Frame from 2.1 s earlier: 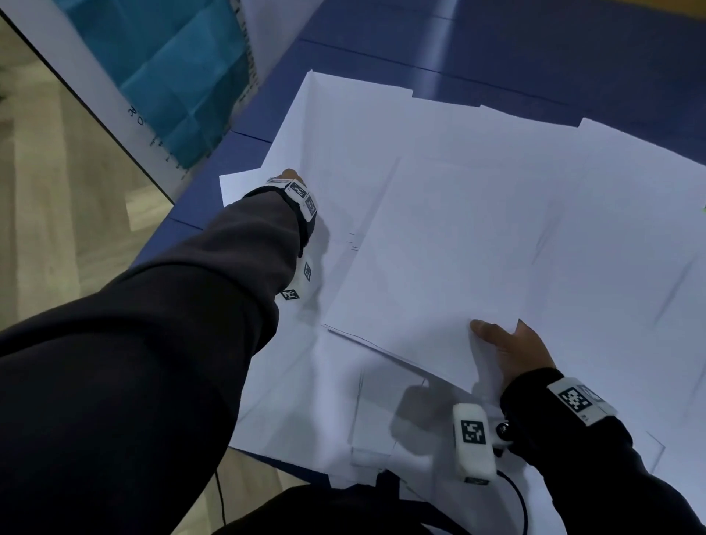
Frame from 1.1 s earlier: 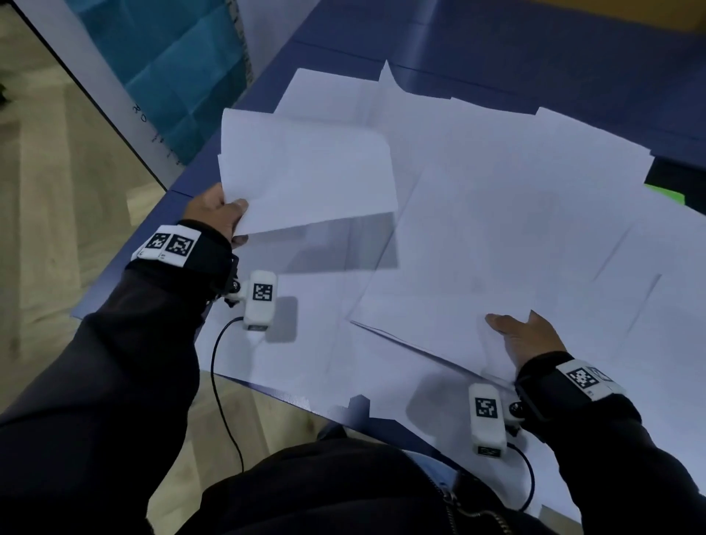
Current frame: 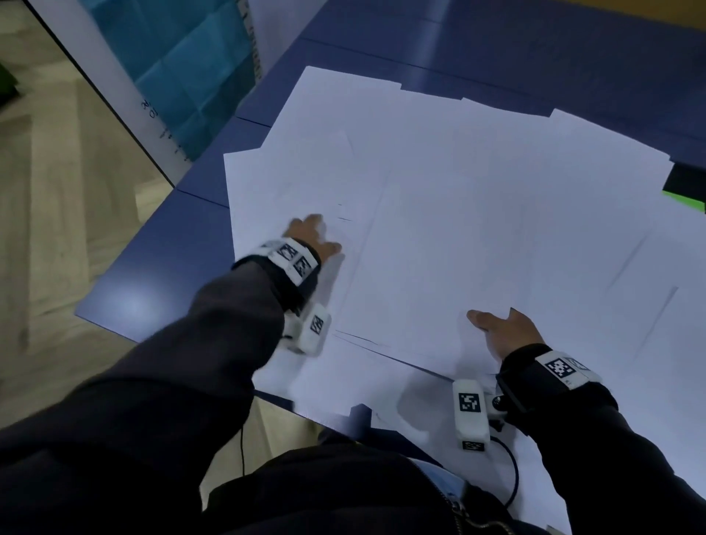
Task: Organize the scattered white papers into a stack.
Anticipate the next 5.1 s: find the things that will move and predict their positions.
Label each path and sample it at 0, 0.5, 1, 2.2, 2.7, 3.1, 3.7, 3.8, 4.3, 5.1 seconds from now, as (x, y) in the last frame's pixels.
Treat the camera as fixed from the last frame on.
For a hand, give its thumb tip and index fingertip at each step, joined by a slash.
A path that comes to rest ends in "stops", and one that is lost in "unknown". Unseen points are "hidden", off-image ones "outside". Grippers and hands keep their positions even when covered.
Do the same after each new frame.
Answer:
stack of white papers: (441, 270) (436, 264) (435, 263) (435, 293) (433, 305) (432, 301) (431, 294) (431, 281) (566, 182) (549, 188)
few white paper sheets: (287, 199) (297, 209) (296, 198) (276, 46) (312, 39) hidden hidden hidden hidden hidden
left hand: (339, 245)/(318, 222) (266, 218)/(278, 192) (254, 207)/(254, 194) outside (206, 14)/outside unknown
right hand: (468, 306)/(487, 310) (458, 307)/(473, 313) (461, 303)/(472, 313) (470, 327)/(499, 323) (467, 329)/(494, 326) (501, 338)/(501, 331) (481, 338)/(481, 330) (488, 336)/(488, 324) (550, 282)/(567, 280) (530, 283)/(560, 276)

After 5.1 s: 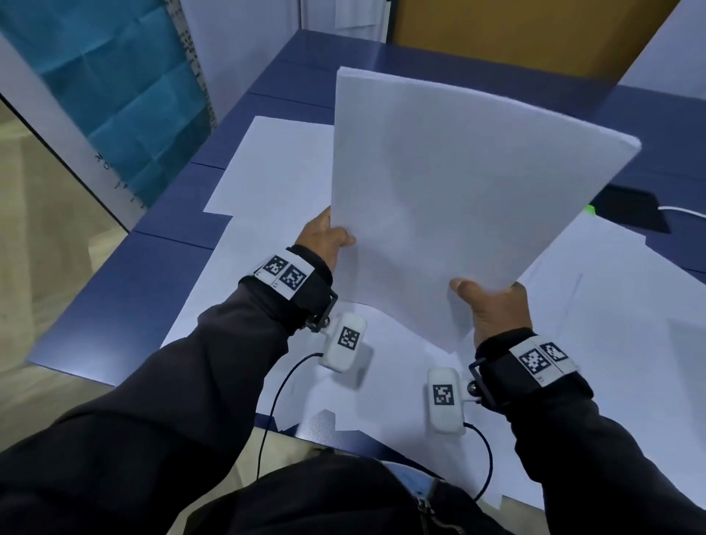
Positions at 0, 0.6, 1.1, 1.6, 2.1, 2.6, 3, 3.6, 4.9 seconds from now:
stack of white papers: (452, 199) (446, 182) (426, 261) (416, 264) (412, 263) (413, 267) (406, 275) (420, 280) (490, 215)
white paper sheet: (281, 171) (281, 171) (281, 171) (276, 121) (283, 122) (240, 108) (199, 97) (349, 236) hidden
left hand: (346, 244)/(352, 211) (356, 263)/(354, 241) (269, 200)/(251, 191) (244, 215)/(254, 198) (248, 202)/(236, 189) (196, 148)/(188, 139) (179, 157)/(167, 153) (309, 276)/(305, 264) (378, 278)/(382, 250)
right hand: (451, 276)/(470, 267) (438, 299)/(442, 301) (438, 311)/(453, 323) (433, 323)/(432, 316) (421, 303)/(432, 322) (426, 315)/(432, 322) (427, 325)/(436, 331) (430, 329)/(434, 326) (482, 308)/(494, 310)

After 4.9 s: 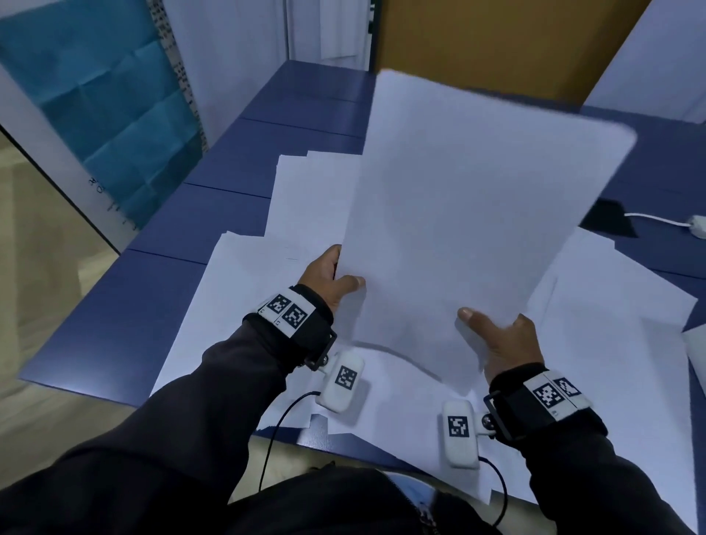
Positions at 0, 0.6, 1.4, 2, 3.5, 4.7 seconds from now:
stack of white papers: (463, 221) (453, 237) (432, 263) (411, 301) (425, 313) (409, 319)
white paper sheet: (232, 303) (232, 303) (232, 303) (247, 317) (319, 241) (404, 318)
left hand: (363, 283)/(367, 257) (346, 274)/(357, 240) (294, 267)/(289, 255) (242, 312)/(201, 296) (280, 245)/(283, 223) (338, 297)/(317, 280)
right hand: (462, 308)/(472, 308) (465, 295)/(478, 286) (454, 329)/(456, 332) (438, 348)/(449, 346) (433, 352)/(445, 354) (444, 361)/(442, 350)

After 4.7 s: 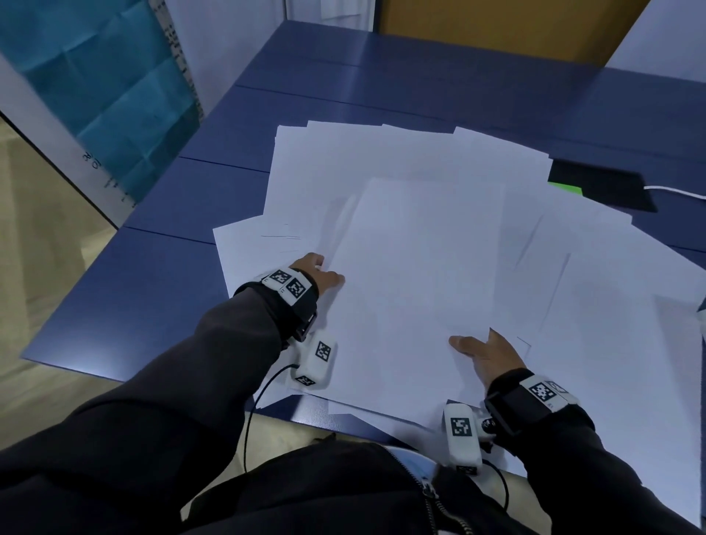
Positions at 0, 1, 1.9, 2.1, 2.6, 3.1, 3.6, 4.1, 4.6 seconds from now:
stack of white papers: (414, 298) (440, 192) (466, 199) (462, 199) (449, 189) (419, 299) stops
white paper sheet: (252, 259) (252, 259) (252, 259) (252, 259) (252, 259) (276, 301) (282, 302) (272, 276) (309, 211)
left hand: (341, 276)/(319, 258) (345, 234)/(344, 205) (350, 247)/(364, 215) (351, 255)/(364, 230) (367, 263)/(366, 242) (279, 274)/(241, 250) (275, 275)/(232, 236) (260, 255)/(221, 218) (312, 220)/(309, 201)
right hand: (449, 340)/(447, 330) (458, 296)/(462, 291) (468, 271)/(489, 262) (455, 281)/(472, 271) (451, 290)/(462, 293) (454, 328)/(462, 326) (443, 342)/(455, 344) (456, 342)/(476, 339) (445, 337)/(459, 340)

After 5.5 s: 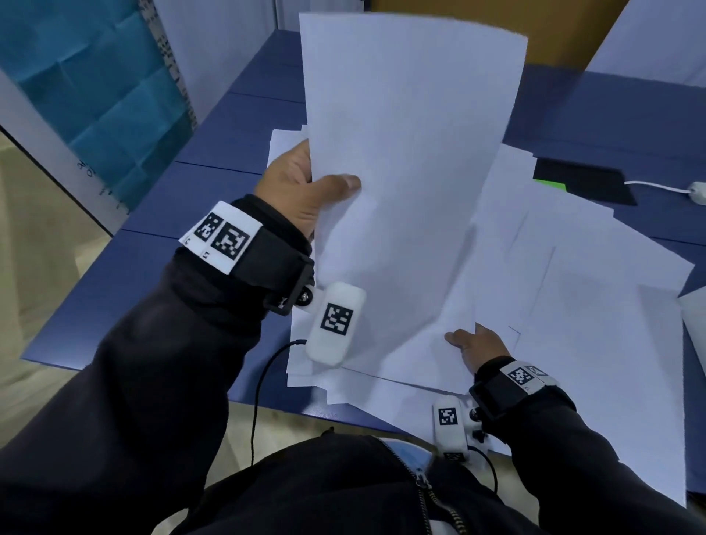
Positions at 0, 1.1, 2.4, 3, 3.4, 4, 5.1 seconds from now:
stack of white papers: (425, 342) (411, 298) (448, 203) (444, 205) (447, 197) (327, 234) (216, 285)
white paper sheet: (403, 176) (411, 294) hidden hidden hidden hidden hidden
left hand: (356, 186)/(361, 151) (348, 263)/(345, 236) (360, 217)/(367, 181) (350, 239)/(357, 208) (349, 247)/(359, 223) (259, 261)/(263, 242) (148, 297)/(139, 278)
right hand: (450, 337)/(448, 337) (457, 324)/(463, 328) (463, 254)/(478, 248) (458, 267)/(477, 261) (453, 275)/(467, 267) (364, 305)/(364, 307) (348, 310)/(340, 315)

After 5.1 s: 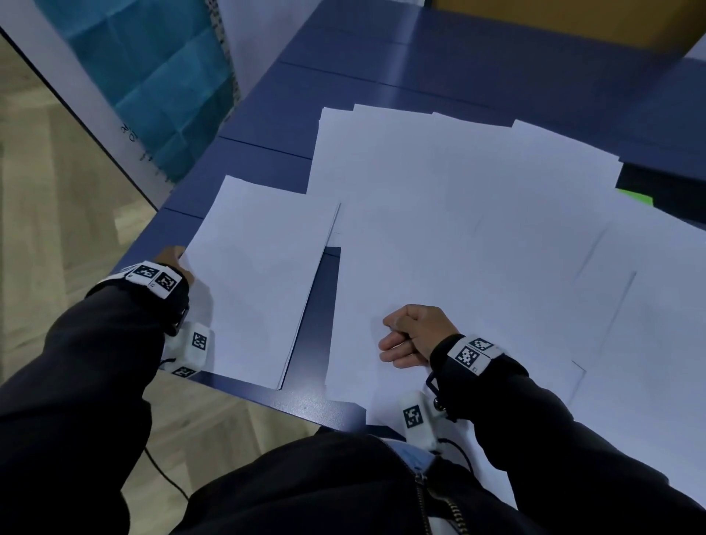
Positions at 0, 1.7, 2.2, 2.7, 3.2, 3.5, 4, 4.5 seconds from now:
stack of white papers: (256, 278) (279, 278) stops
bunch of white paper sheets: (375, 171) (386, 108) (390, 97) (397, 100) (405, 86) (396, 88) (400, 84) (409, 69)
left hand: (187, 282)/(178, 260) (348, 178)/(328, 152) (340, 171)/(329, 152) (355, 170)/(337, 152) (356, 171)/(337, 162) (354, 160)/(332, 145) (350, 151)/(344, 125) (350, 112)/(353, 100)
right hand: (394, 324)/(385, 328) (439, 165)/(449, 162) (438, 156)/(446, 160) (438, 160)/(442, 168) (435, 157)/(438, 158) (433, 163)/(436, 160) (434, 161)/(437, 158) (459, 150)/(482, 147)

